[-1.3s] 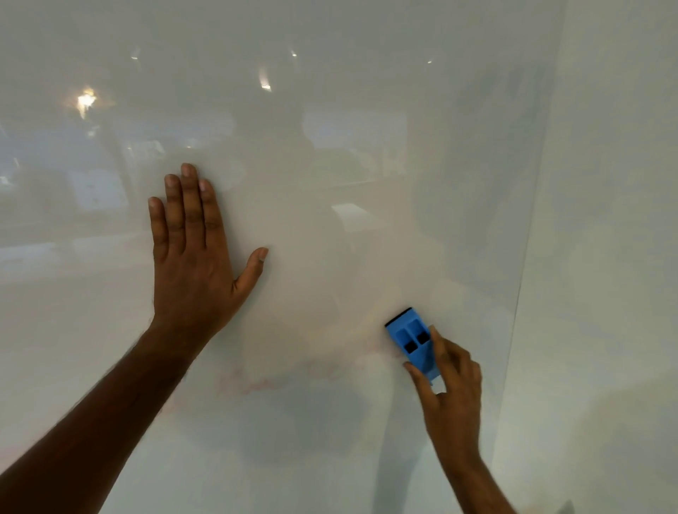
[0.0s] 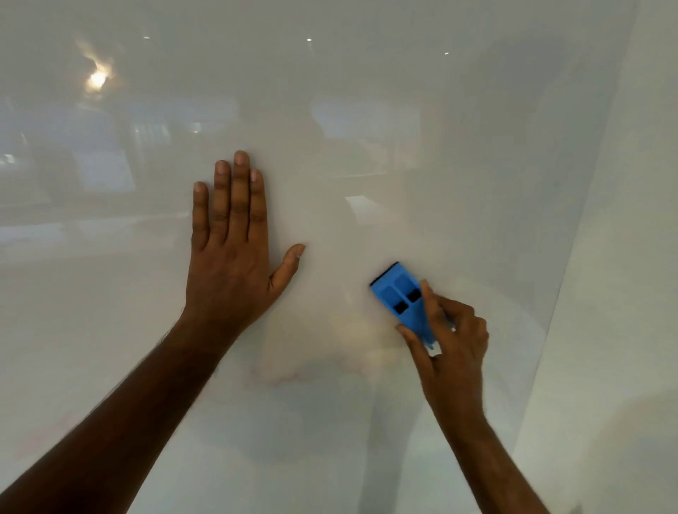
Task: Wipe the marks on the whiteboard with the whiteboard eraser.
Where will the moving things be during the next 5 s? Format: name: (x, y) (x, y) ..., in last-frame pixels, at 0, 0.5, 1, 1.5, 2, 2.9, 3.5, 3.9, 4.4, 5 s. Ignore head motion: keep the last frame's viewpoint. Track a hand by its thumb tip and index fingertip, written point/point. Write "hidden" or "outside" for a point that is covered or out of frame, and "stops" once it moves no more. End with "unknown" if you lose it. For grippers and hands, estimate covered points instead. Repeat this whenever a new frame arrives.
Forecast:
blue whiteboard eraser: (408, 302) (418, 333) (387, 388) (327, 352) (333, 323) (248, 378) (199, 368) (211, 393) (132, 422) (96, 364)
left hand: (293, 234)/(242, 171) (292, 235)/(242, 174) (253, 253)/(240, 185) (224, 251)/(223, 191) (190, 227)/(147, 165) (110, 256)/(64, 192) (93, 247)/(14, 183) (66, 268)/(23, 200) (56, 271)/(15, 204) outside
right hand: (404, 329)/(427, 289) (417, 355)/(432, 316) (404, 394)/(381, 366) (334, 372)/(324, 335) (334, 346)/(329, 302) (262, 389)/(236, 358) (214, 386)/(192, 346) (229, 397)/(201, 369) (160, 430)/(122, 407) (116, 384)/(82, 343)

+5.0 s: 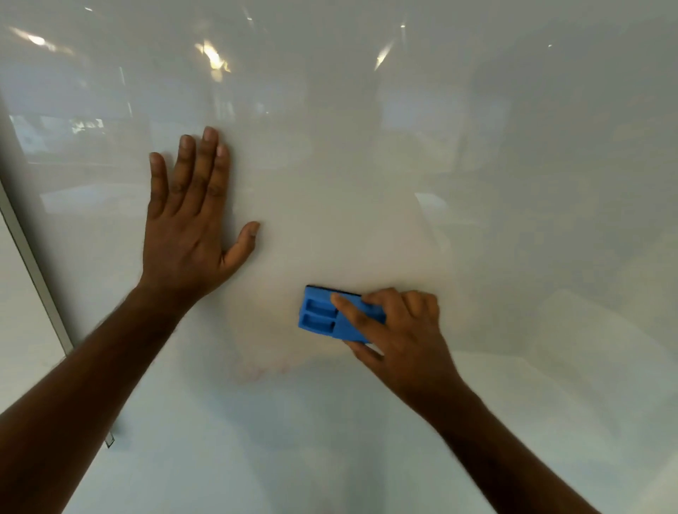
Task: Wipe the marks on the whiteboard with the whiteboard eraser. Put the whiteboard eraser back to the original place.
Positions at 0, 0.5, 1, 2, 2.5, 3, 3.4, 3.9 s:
blue whiteboard eraser: (342, 316) (374, 343) (291, 396) (293, 345) (246, 401) (424, 327) (600, 276) outside
left hand: (247, 212)/(203, 146) (213, 219)/(195, 157) (198, 214)/(154, 149) (194, 216)/(155, 153) (184, 214)/(155, 154) (185, 220)/(155, 158) (245, 255)/(199, 206) (463, 412)/(440, 355)
right hand: (350, 337)/(340, 295) (379, 356)/(372, 320) (315, 400)/(286, 378) (299, 351)/(288, 314) (269, 406)/(237, 387) (434, 339)/(442, 297) (584, 305)/(646, 270) outside

